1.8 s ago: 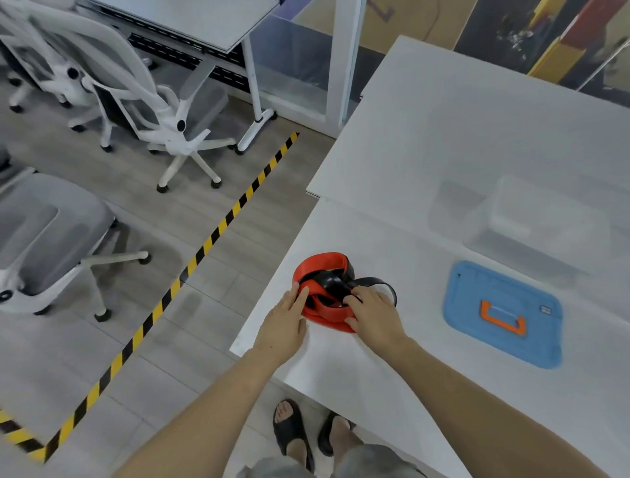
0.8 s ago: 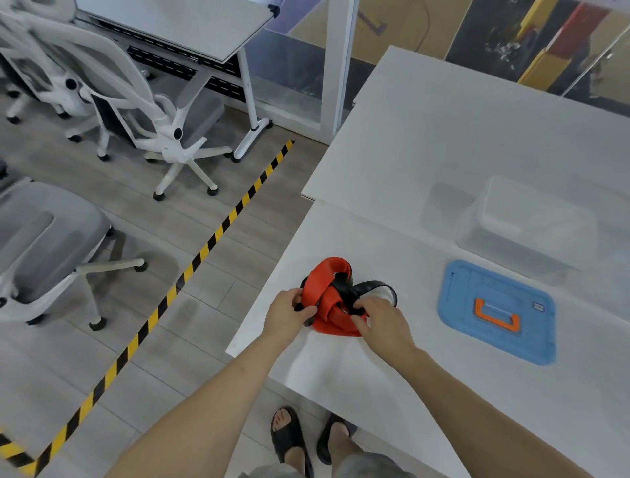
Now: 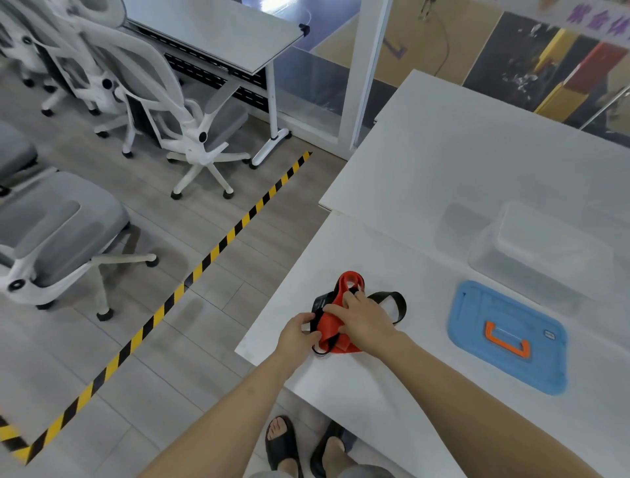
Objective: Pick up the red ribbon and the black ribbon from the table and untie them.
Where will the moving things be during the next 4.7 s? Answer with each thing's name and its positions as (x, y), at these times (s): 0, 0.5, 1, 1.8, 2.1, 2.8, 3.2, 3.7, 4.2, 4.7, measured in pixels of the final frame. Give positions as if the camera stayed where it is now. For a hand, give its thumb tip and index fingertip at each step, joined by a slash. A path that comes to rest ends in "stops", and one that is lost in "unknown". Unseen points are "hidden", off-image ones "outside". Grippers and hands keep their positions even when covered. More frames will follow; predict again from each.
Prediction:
red ribbon: (335, 320) (341, 329) (355, 319) (349, 325) (351, 320) (351, 335) (345, 326) (358, 293) (371, 261) (382, 270)
black ribbon: (330, 306) (333, 313) (344, 323) (330, 344) (340, 342) (335, 358) (335, 347) (348, 342) (363, 327) (365, 334)
left hand: (317, 333)/(313, 316) (317, 340)/(318, 325) (313, 323)/(309, 298) (314, 311)/(316, 296) (322, 314)/(317, 301) (326, 331)/(326, 320) (315, 309)/(318, 305) (329, 304)/(334, 292) (356, 295)/(352, 288) (363, 298)/(358, 285)
right hand: (339, 327)/(327, 304) (353, 345)/(348, 330) (366, 305)/(368, 300) (374, 303)/(383, 293) (392, 296)/(397, 281) (379, 325)/(390, 307) (366, 340)/(365, 312) (384, 270)/(398, 254) (401, 237)/(414, 225) (414, 249)/(421, 245)

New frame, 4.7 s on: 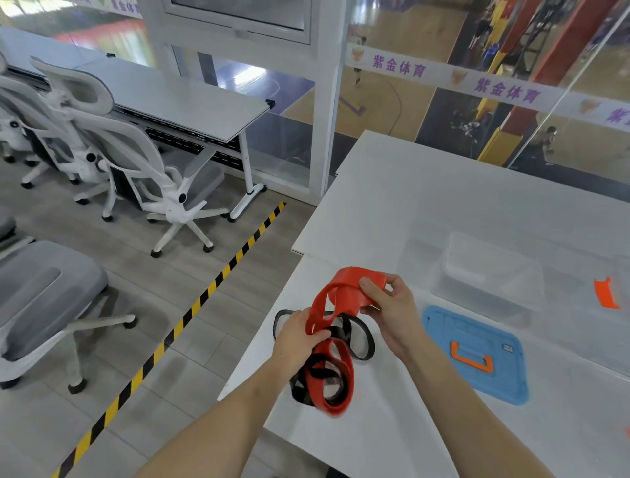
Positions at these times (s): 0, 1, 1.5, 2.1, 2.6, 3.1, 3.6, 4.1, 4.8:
red ribbon: (342, 301) (331, 314) (335, 316) (345, 303) (349, 288) (349, 280) (362, 256) (371, 287) (420, 320)
black ribbon: (325, 355) (338, 364) stops
left hand: (331, 329)/(326, 318) (320, 307)/(322, 305) (328, 308)/(325, 297) (324, 331)/(324, 318) (331, 328)/(338, 322) (326, 314)/(336, 313) (337, 327)/(342, 328) (327, 289)/(339, 291) (374, 284)/(384, 289)
right hand: (362, 279)/(370, 276) (349, 333)/(340, 305) (321, 343)/(329, 312) (333, 302)/(340, 296) (339, 274)/(348, 267) (338, 260)/(347, 252) (351, 236)/(365, 221) (360, 293)/(369, 281) (403, 313)/(415, 317)

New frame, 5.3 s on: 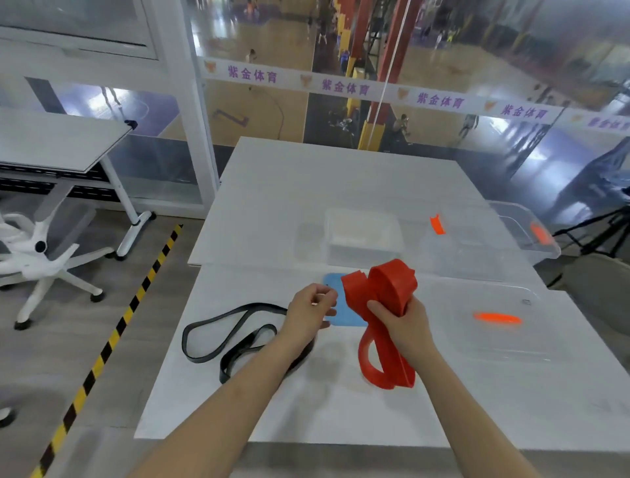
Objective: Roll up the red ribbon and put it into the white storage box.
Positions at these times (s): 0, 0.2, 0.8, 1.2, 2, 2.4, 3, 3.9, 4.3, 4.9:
red ribbon: (382, 306) (395, 314) (393, 363) (387, 372) (376, 374) (377, 365) (363, 370) (370, 360) stops
black ribbon: (241, 343) (241, 343) (241, 343) (241, 343) (241, 343) (241, 343) (241, 343) (261, 344) (256, 348) (239, 345)
left hand: (333, 291)/(335, 296) (347, 306)/(349, 311) (350, 367)/(350, 363) (346, 379)/(343, 371) (337, 384)/(333, 374) (342, 378)/(338, 366) (335, 384)/(325, 367) (281, 386)/(271, 365) (242, 412)/(246, 401) (203, 380)/(205, 372)
right hand: (370, 301)/(378, 298) (389, 314)/(396, 311) (397, 378)/(392, 351) (384, 422)/(388, 356) (374, 415)/(368, 364) (371, 388)/(367, 348) (372, 378)/(366, 356) (315, 364)/(308, 348) (289, 366)/(279, 345) (251, 361)/(238, 308)

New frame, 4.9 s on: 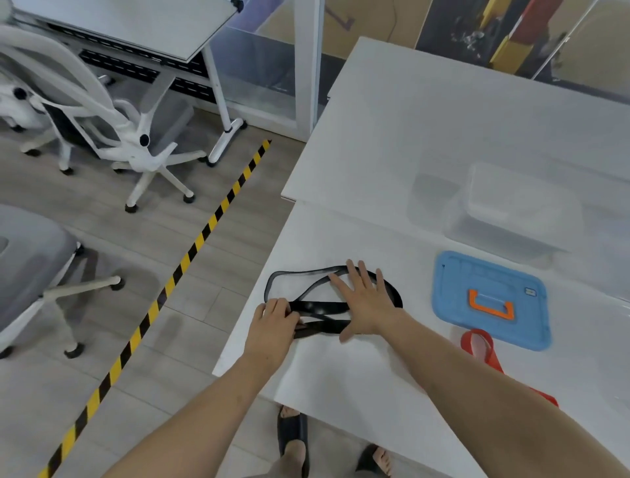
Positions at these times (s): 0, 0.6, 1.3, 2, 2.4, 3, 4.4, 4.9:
black ribbon: (325, 307) (322, 306) (322, 320) (421, 339) outside outside outside outside
left hand: (284, 340)/(288, 332) (307, 332)/(289, 290) (299, 334)/(292, 296) (394, 345)/(387, 296) outside/(627, 468) outside outside outside
right hand: (340, 337)/(334, 270) (336, 330)/(344, 282) (338, 331)/(340, 320) (443, 362)/(440, 347) outside outside outside outside

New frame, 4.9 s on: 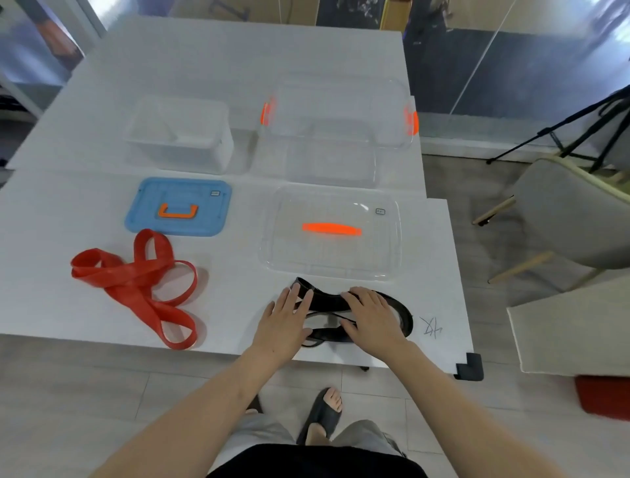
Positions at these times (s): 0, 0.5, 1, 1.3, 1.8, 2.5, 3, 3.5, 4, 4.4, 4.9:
red ribbon: (138, 281) (138, 281) (138, 281) (138, 281) (138, 284) (47, 237) outside outside outside outside outside
black ribbon: (337, 313) (349, 302) (305, 295) stops
left hand: (311, 325)/(307, 287) (251, 316)/(246, 286) (133, 310)/(135, 286) (99, 317)/(106, 291) (93, 296)/(102, 269) (9, 242)/(20, 226) outside outside outside outside outside
right hand: (343, 320)/(345, 296) (293, 304)/(289, 284) (183, 302)/(185, 284) (156, 300)/(159, 283) (176, 284)/(191, 264) (49, 201)/(40, 186) outside outside outside outside outside

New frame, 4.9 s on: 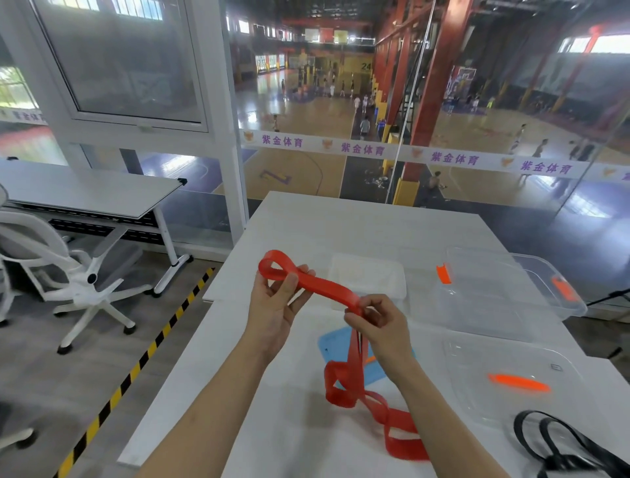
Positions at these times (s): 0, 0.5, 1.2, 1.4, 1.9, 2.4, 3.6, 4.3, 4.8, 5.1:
red ribbon: (349, 320) (367, 330) (366, 350) (365, 352) (370, 355) (374, 354) (359, 335) (364, 341) (366, 352) (368, 353)
left hand: (294, 274)/(285, 258) (311, 296)/(305, 270) (347, 329)/(339, 316) (353, 331)/(344, 319) (357, 341)/(346, 320) (339, 312)/(344, 309) (320, 263)/(331, 257) (318, 275)/(327, 266) (353, 335)/(342, 311) (352, 327)/(343, 306)
right hand: (345, 317)/(359, 310) (364, 303)/(368, 290) (359, 310)/(361, 296) (360, 310)/(362, 298) (367, 309)/(366, 299) (370, 312)/(373, 299) (348, 318)/(363, 297) (358, 315)/(378, 301) (355, 333)/(361, 319) (358, 327)/(365, 316)

